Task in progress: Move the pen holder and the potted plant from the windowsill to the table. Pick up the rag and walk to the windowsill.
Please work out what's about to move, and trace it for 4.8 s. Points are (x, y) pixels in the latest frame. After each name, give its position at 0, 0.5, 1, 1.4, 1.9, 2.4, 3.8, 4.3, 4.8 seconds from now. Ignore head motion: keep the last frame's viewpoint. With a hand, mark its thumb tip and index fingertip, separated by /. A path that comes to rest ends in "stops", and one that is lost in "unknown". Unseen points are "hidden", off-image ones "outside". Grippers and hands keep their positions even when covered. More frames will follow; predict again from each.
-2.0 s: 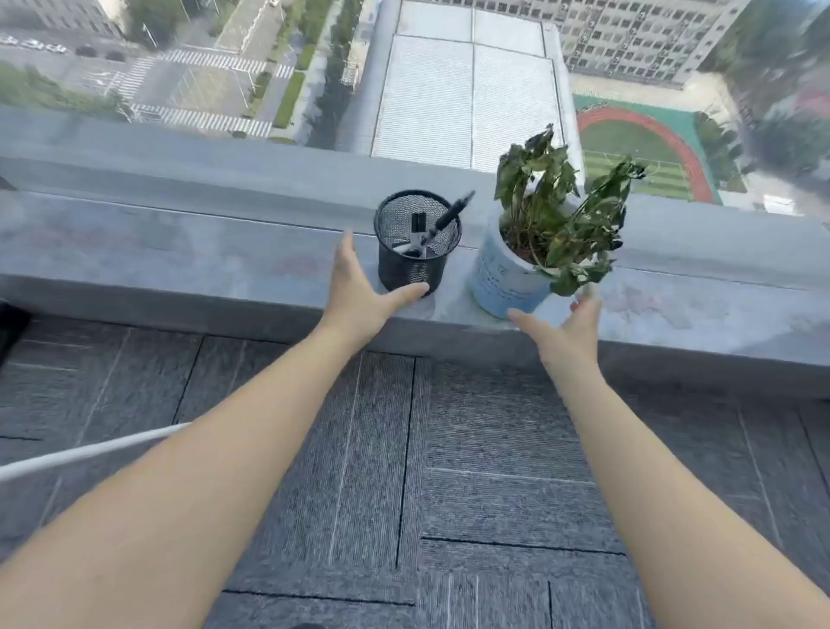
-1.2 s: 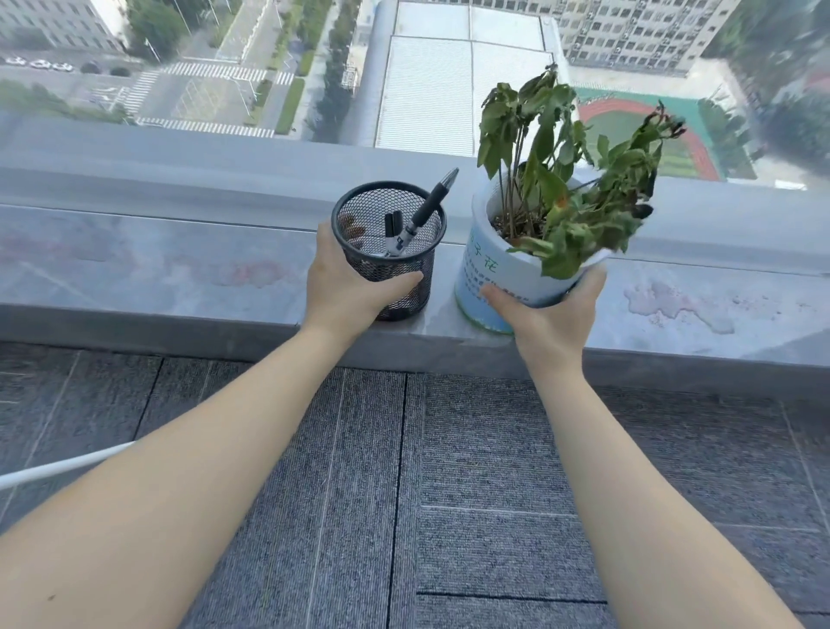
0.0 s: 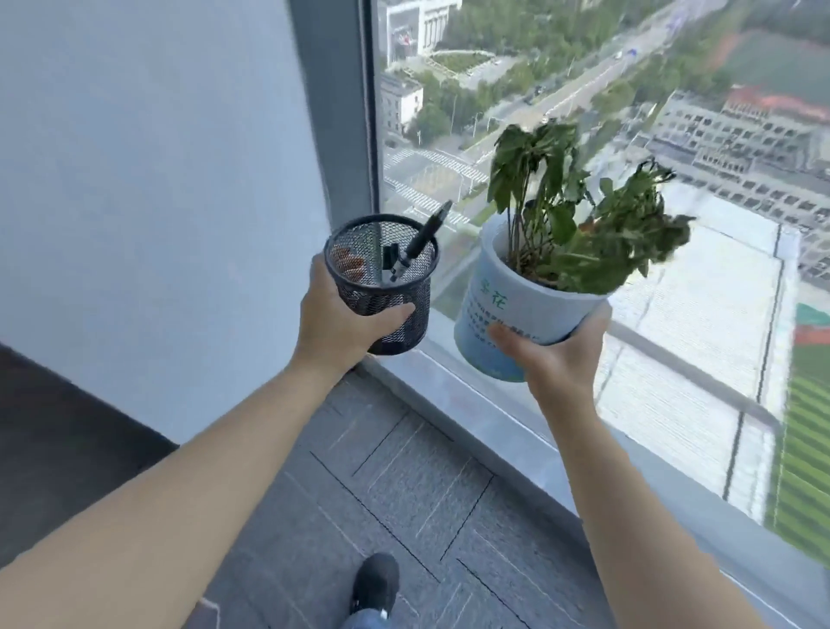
plant in light blue pot: (541, 279) outside hidden hidden hidden hidden hidden hidden hidden
right hand: (489, 332)/(555, 281) outside unknown

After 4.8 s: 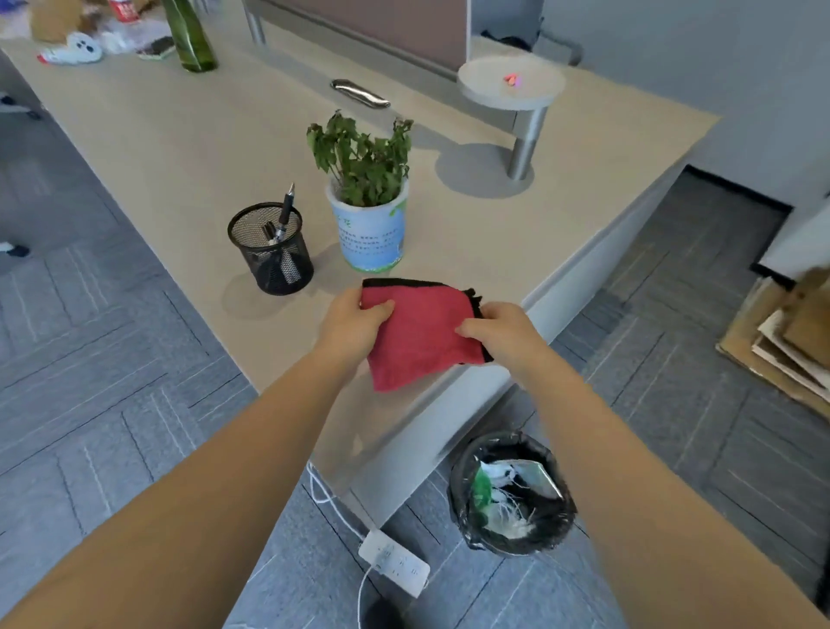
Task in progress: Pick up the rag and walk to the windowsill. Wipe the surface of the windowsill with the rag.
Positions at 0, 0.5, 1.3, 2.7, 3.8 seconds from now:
pink rag with black trim: (419, 332) outside hidden hidden outside
left hand: (392, 303)/(398, 290) outside unknown
right hand: (458, 330)/(467, 330) outside unknown

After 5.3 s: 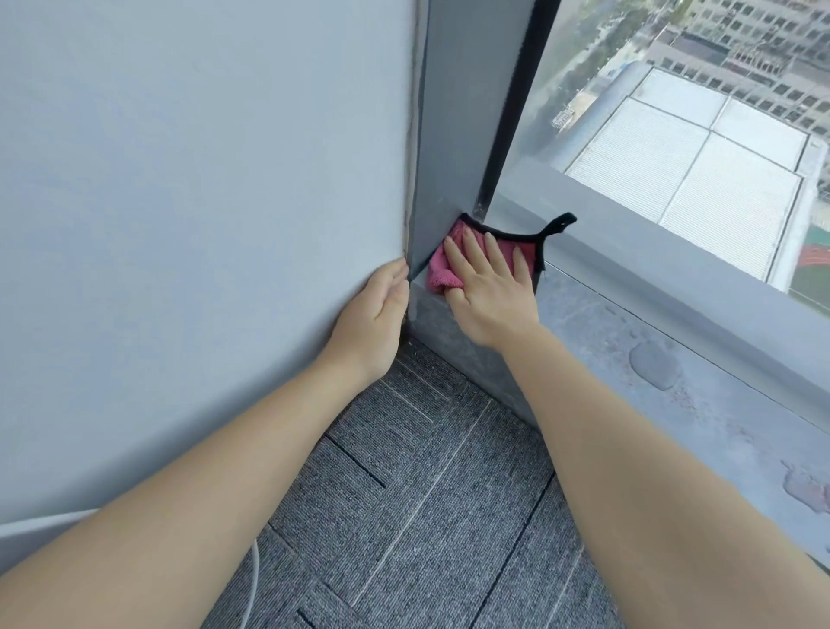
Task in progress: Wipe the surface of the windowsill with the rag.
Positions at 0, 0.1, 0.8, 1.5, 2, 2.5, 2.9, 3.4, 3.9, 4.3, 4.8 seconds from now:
pink rag with black trim: (485, 261) (484, 276) (490, 272) (565, 300) (604, 341) (620, 357) (692, 388) (674, 398) (661, 381) (800, 483) (745, 438)
left hand: (402, 279)/(406, 255) (403, 277)/(407, 256) (403, 273)/(408, 259) (464, 315)/(466, 276) (498, 319)/(464, 280) (498, 323)/(466, 277) (563, 346)/(562, 294) (562, 350)/(563, 301) (563, 357)/(566, 312) (608, 399)/(615, 357) (648, 429)/(614, 384)
right hand: (452, 278)/(447, 231) (453, 299)/(438, 249) (455, 291)/(445, 241) (522, 304)/(529, 256) (556, 345)/(566, 296) (577, 372)/(567, 313) (641, 374)/(666, 331) (633, 410)/(620, 347) (613, 383)/(623, 330) (739, 470)/(782, 427) (694, 440)/(706, 380)

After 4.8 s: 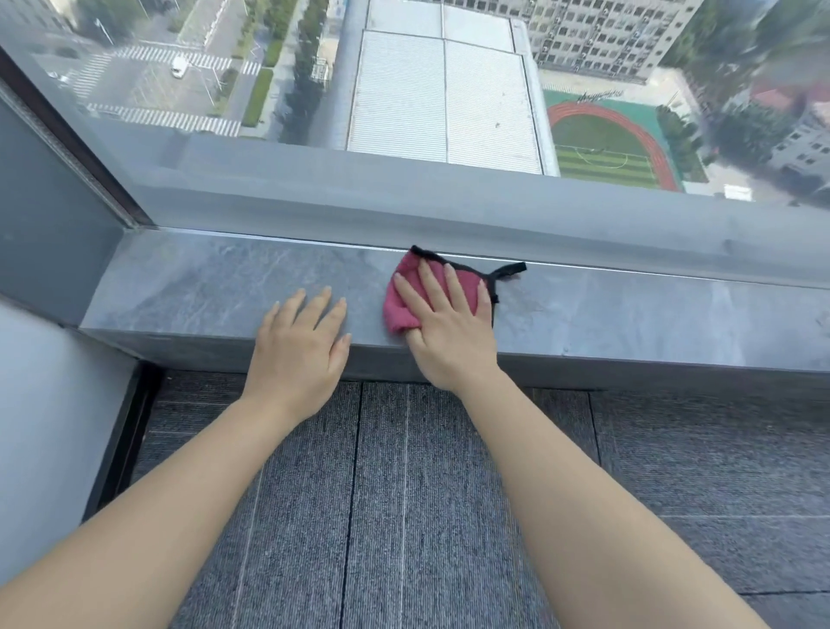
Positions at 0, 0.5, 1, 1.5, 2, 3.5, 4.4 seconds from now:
pink rag with black trim: (438, 294) (515, 294) (547, 311) (516, 303) (540, 298) (668, 313) (646, 309)
left hand: (353, 333)/(340, 308) (406, 340)/(393, 320) (448, 319)/(416, 275) (446, 323)/(417, 276) (447, 324)/(417, 279) (550, 327)/(528, 290) (548, 331)/(529, 294)
right hand: (408, 317)/(397, 266) (472, 295)/(490, 254) (508, 330)/(509, 283) (483, 324)/(471, 277) (505, 307)/(515, 262) (627, 316)/(639, 276) (617, 324)/(610, 279)

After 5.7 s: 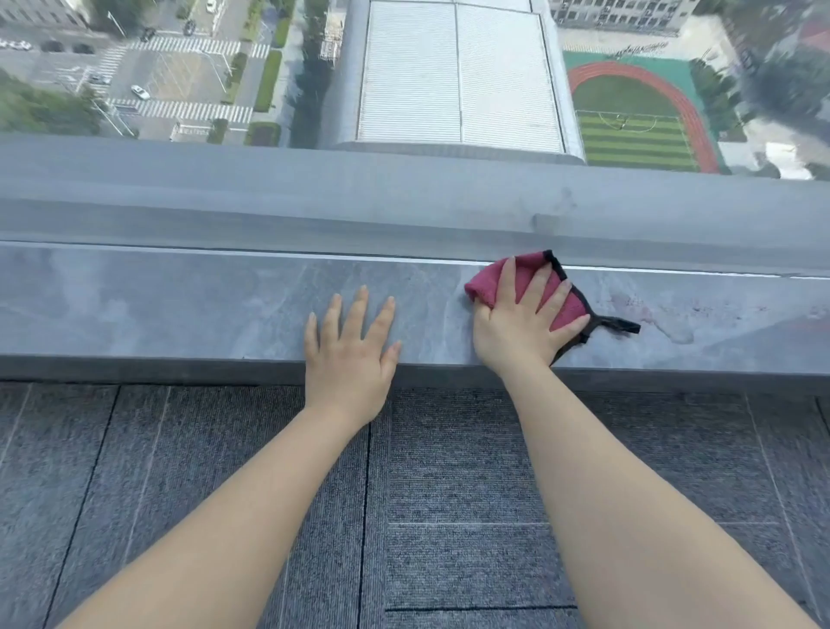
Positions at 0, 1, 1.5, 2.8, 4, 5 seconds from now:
pink rag with black trim: (529, 298) (500, 330) (671, 323) (539, 320) (701, 305) (671, 309)
left hand: (395, 335)/(387, 289) (399, 335)/(389, 293) (519, 325)/(505, 284) (449, 340)/(432, 295) (575, 337)/(562, 296) (588, 337)/(571, 295)
right hand: (477, 295)/(513, 259) (481, 355)/(460, 307) (632, 334)/(643, 289) (518, 345)/(490, 296) (651, 297)/(687, 267) (634, 320)/(636, 272)

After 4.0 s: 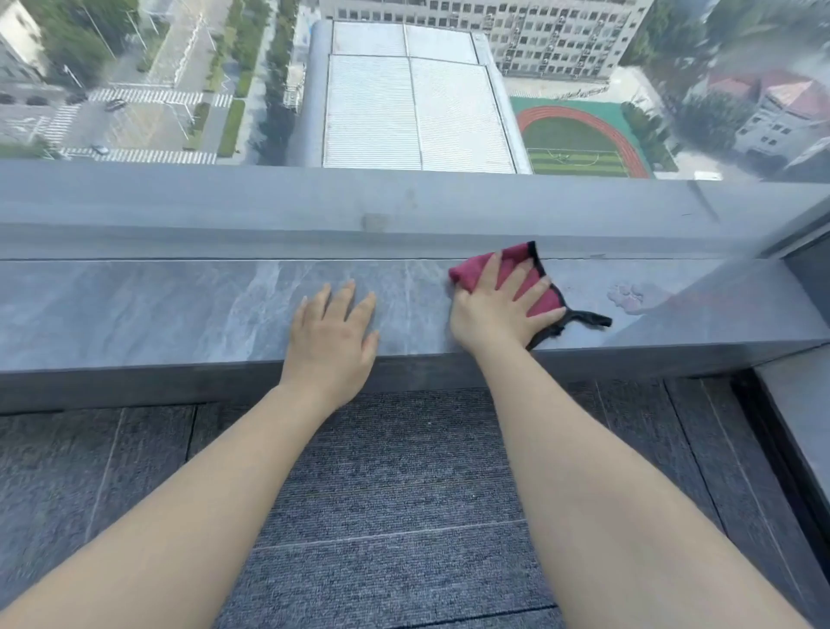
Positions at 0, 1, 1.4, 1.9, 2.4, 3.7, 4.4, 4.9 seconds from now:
pink rag with black trim: (510, 288) (474, 291) (595, 314) (554, 291) (651, 302) (574, 311) (564, 289) (644, 299)
left hand: (374, 325)/(368, 286) (387, 324)/(378, 285) (468, 318)/(460, 278) (478, 321)/(469, 282) (520, 307)/(512, 271) (473, 306)/(470, 280) (496, 311)/(493, 274) (499, 315)/(493, 277)
right hand: (460, 282)/(498, 252) (435, 304)/(442, 258) (560, 328)/(568, 281) (521, 306)/(514, 260) (607, 298)/(646, 269) (578, 322)/(552, 320) (529, 305)/(528, 259) (595, 290)/(628, 264)

